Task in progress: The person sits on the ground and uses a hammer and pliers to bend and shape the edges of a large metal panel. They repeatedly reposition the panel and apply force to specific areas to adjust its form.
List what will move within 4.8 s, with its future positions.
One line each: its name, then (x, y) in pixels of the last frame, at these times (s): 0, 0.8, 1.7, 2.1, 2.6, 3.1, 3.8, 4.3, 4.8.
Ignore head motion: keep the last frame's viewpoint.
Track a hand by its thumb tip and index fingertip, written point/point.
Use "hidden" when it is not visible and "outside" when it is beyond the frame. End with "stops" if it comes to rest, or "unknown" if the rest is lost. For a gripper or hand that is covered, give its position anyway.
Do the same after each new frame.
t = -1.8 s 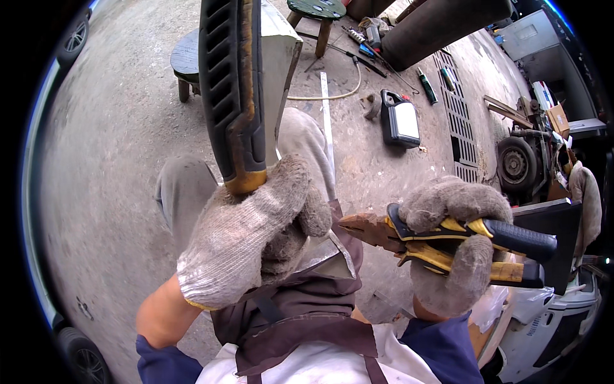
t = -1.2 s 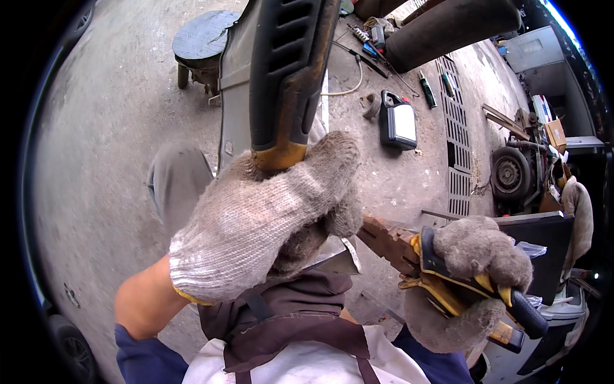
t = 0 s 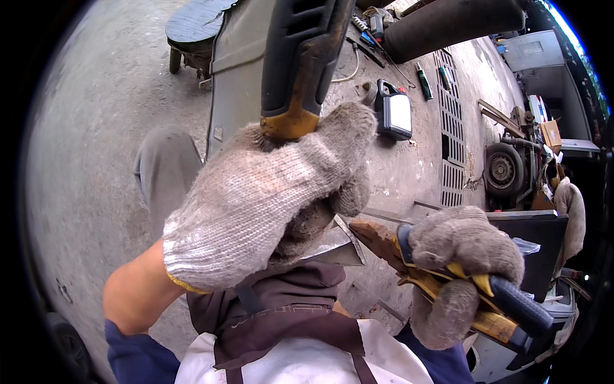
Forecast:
hammer with black and yellow handle: (293, 101) (298, 95) (307, 97) (312, 93) (320, 94) (309, 105) (291, 101) hidden hidden
rusty pliers with yellow and black grips: (422, 264) (450, 270) (412, 262) (458, 263) (461, 260) (438, 266) (475, 273) (464, 266) (486, 273)
large grey metal fender panel: (236, 101) (238, 99) (243, 95) (251, 95) (257, 94) (243, 102) (239, 105) stops
left hand: (344, 159)/(343, 157) (338, 166)/(341, 146) (355, 163)/(336, 145) (332, 224)/(362, 149) (291, 226)/(315, 165) (287, 229)/(287, 165) (270, 205)/(282, 155) unknown
right hand: (475, 317)/(480, 266) (469, 321)/(509, 279) (489, 331)/(530, 280) (493, 330)/(525, 282) (518, 304)/(529, 242) (486, 324)/(520, 259) (471, 304)/(524, 288) (440, 317)/(478, 270) (521, 318)/(529, 293)

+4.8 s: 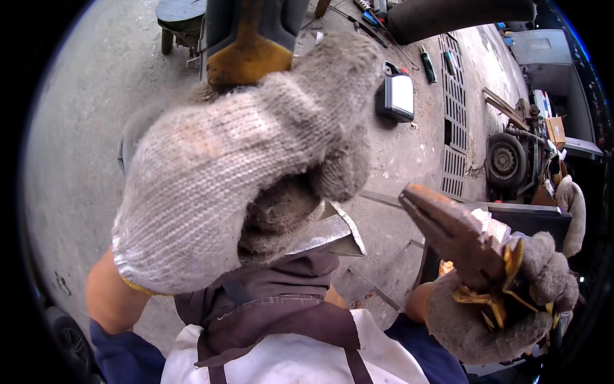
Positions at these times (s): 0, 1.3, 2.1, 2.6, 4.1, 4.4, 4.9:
hammer with black and yellow handle: hidden hidden hidden hidden outside (289, 2) outside
rusty pliers with yellow and black grips: (487, 269) (468, 255) (402, 246) (369, 190) (434, 206) (401, 253) (402, 206)
large grey metal fender panel: (336, 240) (336, 240) (192, 70) (327, 248) (152, 31) (162, 37) (196, 37)
right hand: (524, 322)/(536, 298) (510, 332)/(555, 295) (468, 310)/(498, 254) (402, 186)/(387, 167) (470, 271)/(475, 212) (437, 272)/(434, 228) (411, 243)/(413, 208)

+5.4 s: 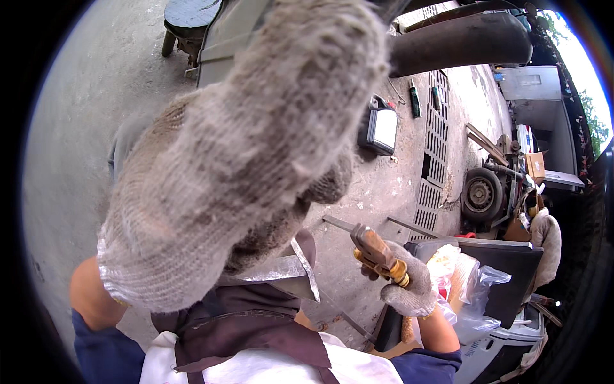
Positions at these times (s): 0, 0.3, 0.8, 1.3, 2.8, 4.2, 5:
hammer with black and yellow handle: (273, 269) (271, 269) (267, 127) (272, 262) (268, 284) (250, 156) (228, 138)
rusty pliers with yellow and black grips: (381, 261) (368, 249) (441, 228) (401, 221) (382, 244) (449, 248) (379, 259)
left hand: (263, 115)/(316, 94) (253, 121)/(302, 105) (246, 129)/(291, 117) (228, 132)/(280, 116) (188, 159)/(256, 135) (207, 174)/(280, 158) (214, 172)/(283, 165)
right hand: (374, 288)/(371, 244) (376, 256)/(380, 221) (397, 233)/(407, 200) (388, 234)/(390, 204) (402, 241)/(406, 212) (411, 253)/(410, 227) (409, 244)/(410, 224)

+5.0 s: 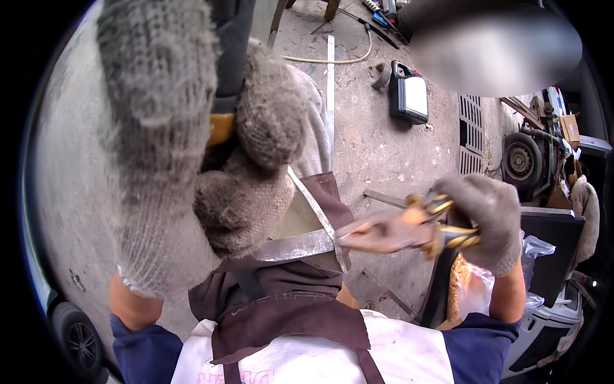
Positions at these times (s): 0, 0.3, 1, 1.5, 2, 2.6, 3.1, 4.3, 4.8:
hammer with black and yellow handle: (224, 106) (249, 127) (284, 245) (292, 246) (286, 243) (276, 228) (274, 217) (235, 92) hidden
rusty pliers with yellow and black grips: (417, 228) (404, 221) (404, 228) (446, 211) (481, 191) (420, 205) (455, 196) (440, 200) (428, 211)
left hand: (210, 138)/(292, 127) (201, 145)/(282, 132) (184, 159)/(267, 144) (176, 164)/(261, 148) (164, 175)/(251, 155) (159, 174)/(244, 156) (160, 164)/(248, 153) (123, 69)/(254, 109) unknown
right hand: (449, 209)/(447, 186) (447, 206)/(445, 180) (440, 214)/(439, 187) (443, 214)/(443, 179) (442, 201)/(445, 174) (435, 199)/(437, 172) (441, 190)/(452, 154) (452, 201)/(459, 173) (453, 195)/(456, 171)

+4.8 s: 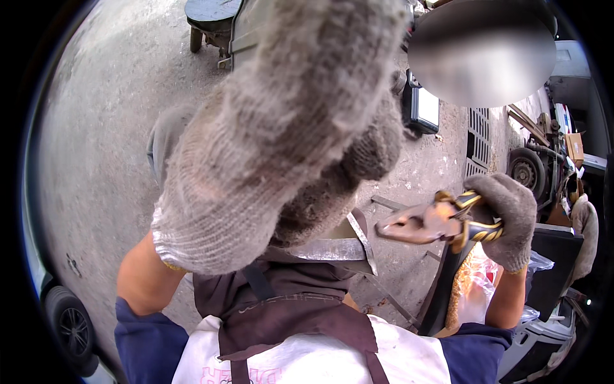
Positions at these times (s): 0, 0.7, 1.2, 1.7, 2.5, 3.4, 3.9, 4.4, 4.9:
hammer with black and yellow handle: hidden hidden (289, 78) (295, 66) (268, 15) (262, 57) (221, 49) (160, 10) (115, 14)
rusty pliers with yellow and black grips: (446, 221) (412, 236) (410, 234) (440, 172) (372, 179) (399, 217) (405, 179) (370, 163) (362, 161)
right hand: (470, 207)/(475, 185) (456, 208)/(455, 181) (455, 209)/(452, 187) (455, 187)/(462, 155) (383, 201)/(389, 179) (441, 204)/(442, 171) (426, 187)/(431, 158) (397, 183)/(397, 154) (384, 185)/(383, 154)

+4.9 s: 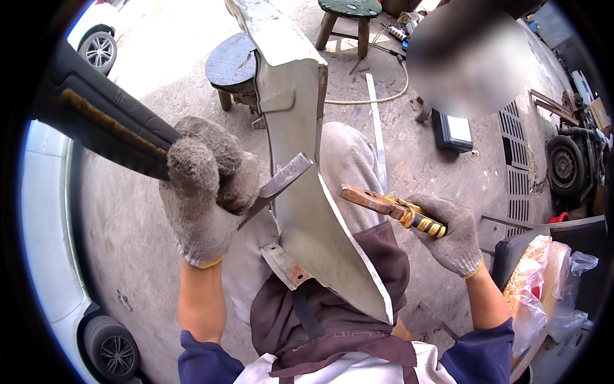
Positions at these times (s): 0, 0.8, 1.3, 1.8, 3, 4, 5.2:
hammer with black and yellow handle: (149, 149) (121, 152) (108, 134) hidden hidden hidden hidden
rusty pliers with yellow and black grips: (395, 209) (391, 200) (377, 202) (410, 164) (426, 59) (422, 69) outside
left hand: (171, 147)/(207, 164) (139, 143)/(196, 143) (142, 110)/(188, 111) unknown
right hand: (418, 228)/(413, 200) (398, 229)/(398, 200) (380, 231)/(382, 205) (421, 203)/(425, 168) (508, 121)/(479, 75) (504, 110)/(487, 68) (507, 69)/outside

